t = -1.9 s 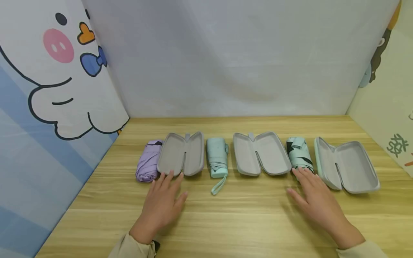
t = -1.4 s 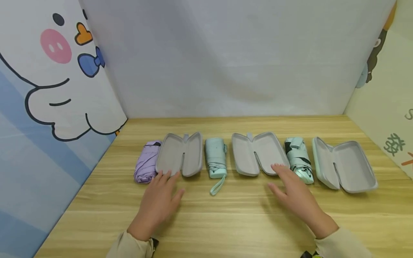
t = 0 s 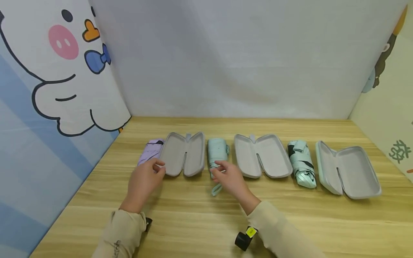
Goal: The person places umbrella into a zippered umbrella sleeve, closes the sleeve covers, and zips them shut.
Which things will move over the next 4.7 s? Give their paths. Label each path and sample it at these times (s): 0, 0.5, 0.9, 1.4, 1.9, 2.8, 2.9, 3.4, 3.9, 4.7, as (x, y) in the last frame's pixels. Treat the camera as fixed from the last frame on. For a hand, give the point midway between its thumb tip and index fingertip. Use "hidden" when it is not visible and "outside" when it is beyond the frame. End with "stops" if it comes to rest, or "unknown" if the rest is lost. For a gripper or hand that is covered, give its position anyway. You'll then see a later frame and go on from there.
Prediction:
folded purple umbrella: (150, 157) (150, 157) (151, 160) (151, 159) (152, 159) (152, 160) (151, 159) (148, 151) (149, 144) (162, 145)
left hand: (164, 164) (145, 152) (149, 155) (151, 161) (151, 161) (150, 155) (149, 154) (145, 147) (146, 140) (159, 141)
right hand: (209, 164) (201, 161) (197, 160) (197, 162) (198, 161) stops

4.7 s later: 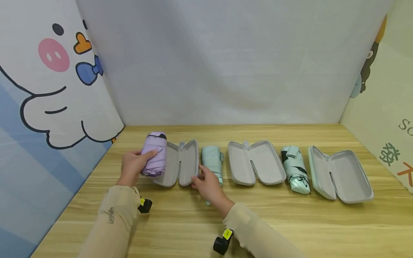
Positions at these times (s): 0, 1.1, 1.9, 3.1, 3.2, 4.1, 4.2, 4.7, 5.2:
folded purple umbrella: (154, 154) (166, 162) (164, 164) (161, 166) stops
purple zippered umbrella case with gray lining: (177, 163) (177, 164) (176, 164) (172, 163) (171, 163) (168, 163) stops
left hand: (152, 150) (163, 156) (161, 160) (152, 156) stops
right hand: (194, 168) (194, 168) (192, 169) (185, 171) (185, 171) (181, 174) (181, 174) (179, 174) (176, 177)

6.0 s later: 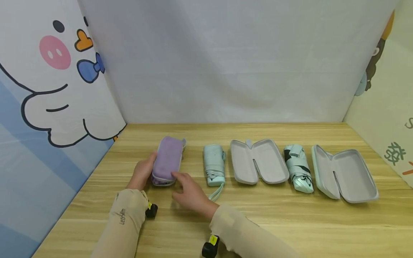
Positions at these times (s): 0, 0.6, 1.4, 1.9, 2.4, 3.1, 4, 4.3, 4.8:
purple zippered umbrella case with gray lining: (168, 161) (168, 163) (167, 163) (166, 163) (166, 164) (170, 161) (176, 160) stops
left hand: (154, 155) (158, 158) (158, 160) (157, 160) (159, 158) (166, 156) (172, 154) stops
right hand: (173, 179) (171, 180) (178, 170) (173, 169) (172, 173) (188, 156) (190, 148) (192, 148) (194, 149)

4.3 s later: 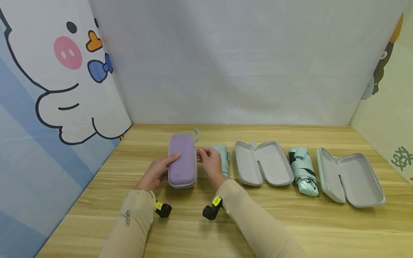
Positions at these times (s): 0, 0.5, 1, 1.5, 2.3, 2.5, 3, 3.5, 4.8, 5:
right hand: (197, 149) (199, 150) (199, 150) (200, 152) (199, 154) (200, 155) (197, 154) (196, 153) (196, 158) (196, 158)

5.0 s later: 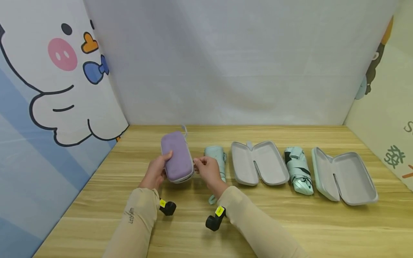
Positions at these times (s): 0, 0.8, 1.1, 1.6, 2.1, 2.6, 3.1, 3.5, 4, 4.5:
purple zippered umbrella case with gray lining: (177, 157) (176, 156) (176, 156) (174, 155) (172, 155) (171, 155) (171, 154) stops

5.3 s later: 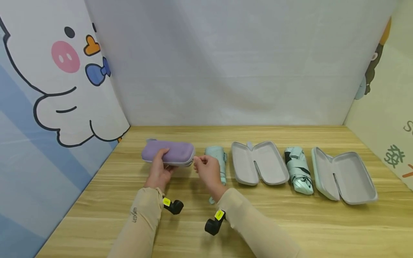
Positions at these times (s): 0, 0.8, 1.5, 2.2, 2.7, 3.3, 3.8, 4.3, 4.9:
right hand: (193, 157) (195, 156) (192, 155) (193, 157) (192, 155) (192, 156) (189, 159) (199, 151) (199, 153)

